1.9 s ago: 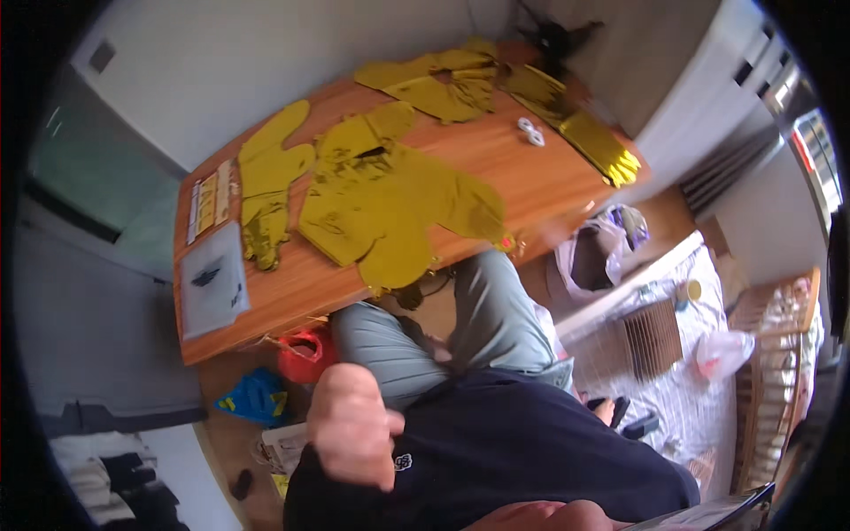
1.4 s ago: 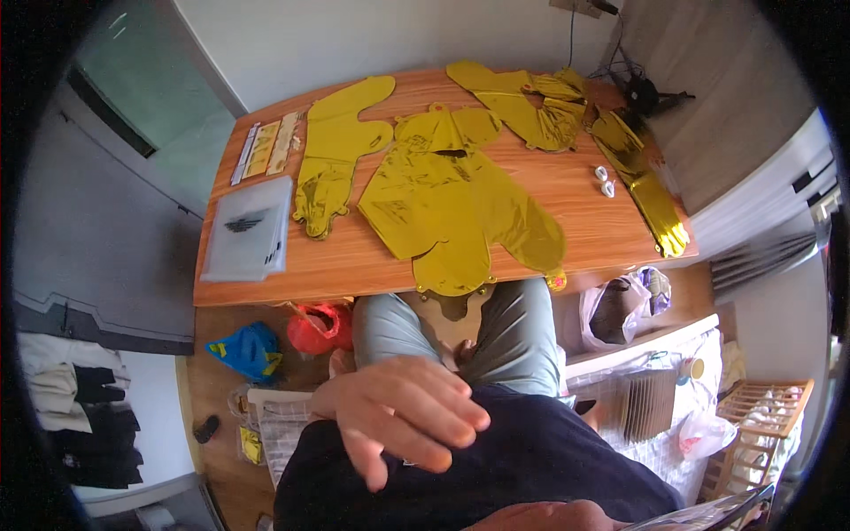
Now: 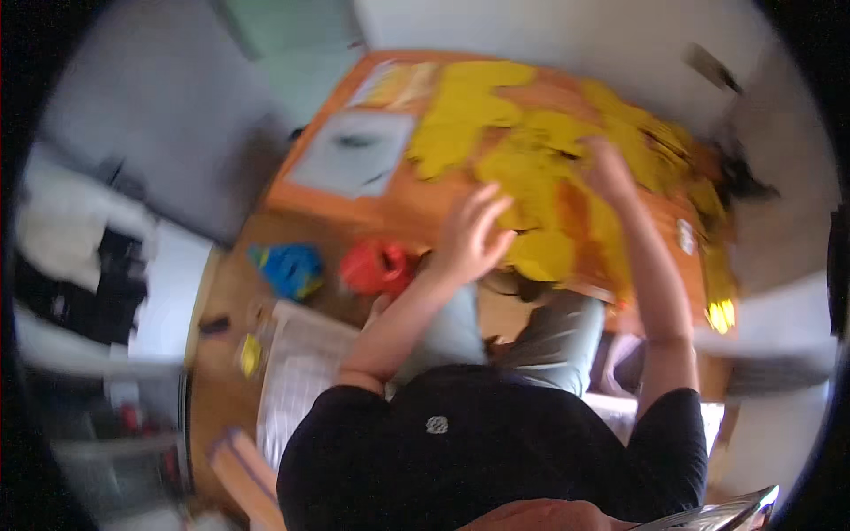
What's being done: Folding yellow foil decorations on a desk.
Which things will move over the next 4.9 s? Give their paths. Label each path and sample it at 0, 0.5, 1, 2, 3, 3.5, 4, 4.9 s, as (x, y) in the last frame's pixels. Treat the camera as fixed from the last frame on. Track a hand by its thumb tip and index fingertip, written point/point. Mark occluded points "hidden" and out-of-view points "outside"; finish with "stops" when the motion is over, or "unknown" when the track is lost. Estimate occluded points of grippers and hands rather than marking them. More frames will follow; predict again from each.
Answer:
gold foil letter balloon: (547, 199) (581, 193) (563, 201) (552, 194) (548, 194) (549, 199) (551, 203) (556, 208)
left hand: (510, 233)/(505, 199) (348, 431)/(340, 428) (300, 370)/(283, 369) (510, 215)/(509, 166) (497, 211)/(499, 173) (460, 233)/(463, 214) (519, 173)/(515, 165) (536, 202)/(534, 151)
right hand: (578, 163)/(583, 143) (595, 151)/(599, 138) (587, 159)/(591, 153) (586, 208)/(591, 197) (576, 229)/(583, 201) (580, 234)/(588, 208) (582, 237)/(591, 204) (605, 239)/(608, 222)

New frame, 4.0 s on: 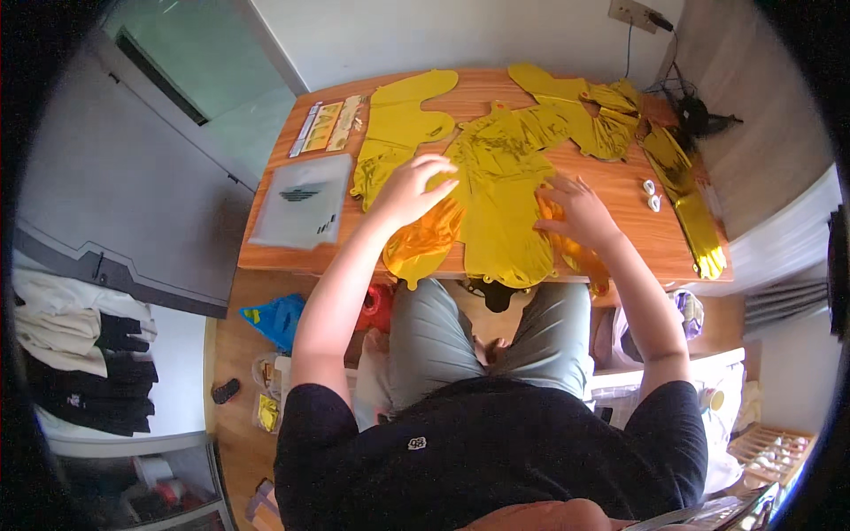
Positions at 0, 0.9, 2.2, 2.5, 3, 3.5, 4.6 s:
left hand: (456, 183)/(452, 175) (486, 205)/(471, 155) stops
right hand: (540, 226)/(540, 191) (563, 221)/(562, 203) (569, 188)/(567, 173) (564, 134)/(575, 119) (547, 130)/(575, 105) (549, 112)/(565, 97) (503, 129)/(498, 111)

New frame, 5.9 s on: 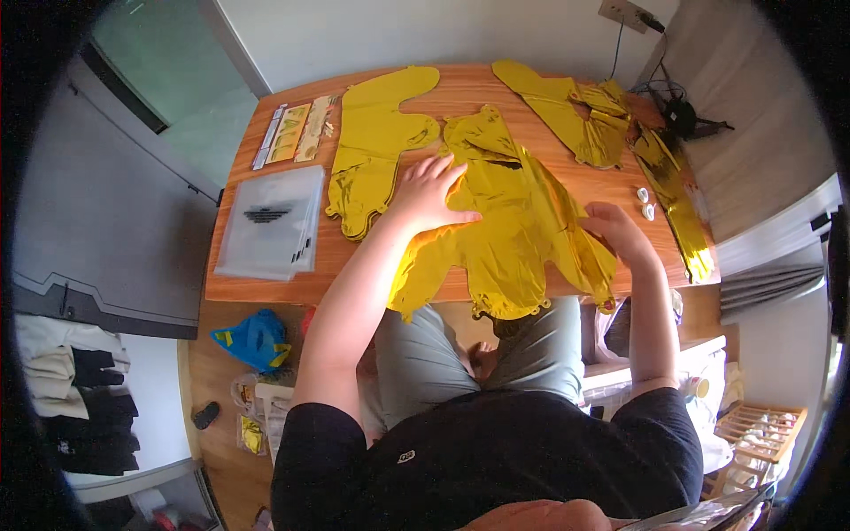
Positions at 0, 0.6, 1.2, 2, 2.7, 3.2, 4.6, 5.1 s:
gold foil letter balloon: (499, 215) (486, 217) (485, 219) (479, 221) (469, 214) (465, 216) (461, 211) (468, 215)
left hand: (477, 222)/(460, 161) (480, 221)/(464, 162) (477, 222)/(463, 165) (473, 217)/(465, 162) (457, 179)/(449, 146) (494, 146)/(496, 139) (549, 134)/(580, 101) (402, 238)/(412, 212)
right hand: (577, 222)/(578, 217) (530, 211)/(523, 194) (520, 191)/(517, 176) (502, 194)/(513, 158) (489, 204)/(504, 156) stops

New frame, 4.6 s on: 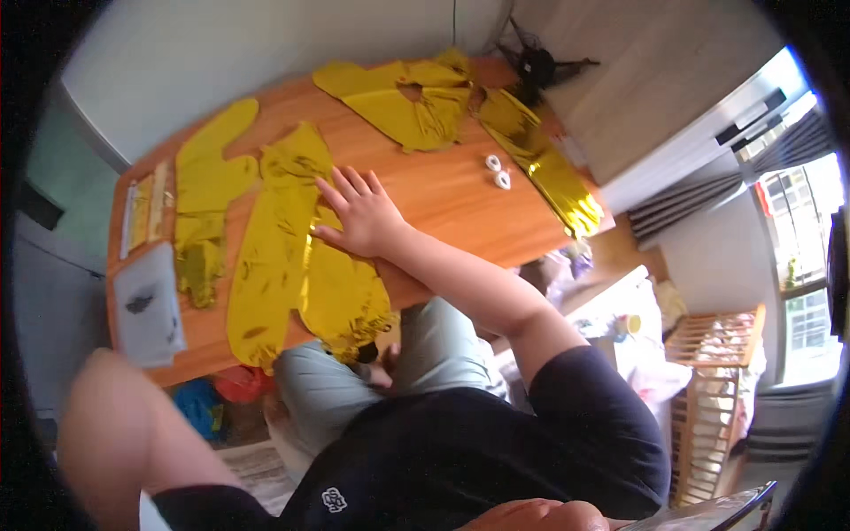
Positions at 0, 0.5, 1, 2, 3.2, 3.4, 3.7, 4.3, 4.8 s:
gold foil letter balloon: (303, 246) (311, 247) (300, 228) (315, 249) (309, 243) stops
left hand: (288, 178)/(312, 124) (218, 314)/(214, 292) (331, 308)/(339, 294) (324, 284)/(336, 261) (318, 284)/(328, 281) (330, 282)/(331, 278) (343, 281)/(334, 260) (338, 301)/(334, 259) (342, 318)/(329, 248)

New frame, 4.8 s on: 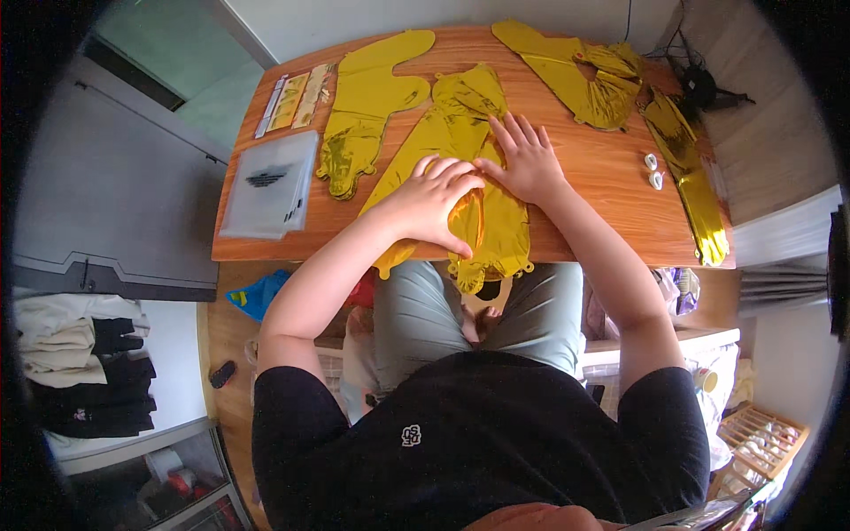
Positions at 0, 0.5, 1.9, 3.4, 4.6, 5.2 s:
gold foil letter balloon: (457, 173) (458, 177) (454, 178) (482, 172) stops
left hand: (467, 252)/(477, 181) (460, 255)/(495, 172) (378, 222)/(359, 208) (458, 180)/(460, 139) (470, 193)/(474, 148) (464, 188)/(477, 147)
right hand: (476, 165)/(495, 115) (483, 170)/(494, 117) (473, 177)/(495, 116) (501, 147)/(499, 123) (504, 154)/(502, 127) (476, 229)/(453, 213)

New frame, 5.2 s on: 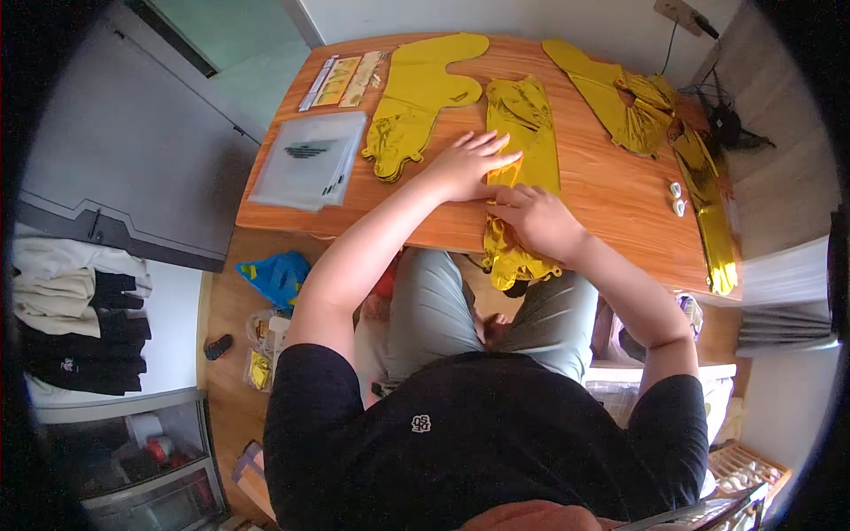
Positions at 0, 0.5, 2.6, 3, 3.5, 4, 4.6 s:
left hand: (502, 191)/(519, 154) (500, 182)/(515, 149) (501, 135)/(488, 90) (510, 202)/(525, 157) unknown
right hand: (511, 231)/(491, 212) (507, 245)/(487, 220) (503, 245)/(486, 222) (501, 242)/(487, 222) (556, 220)/(567, 191) (579, 236)/(555, 221) (548, 223)/(531, 210)

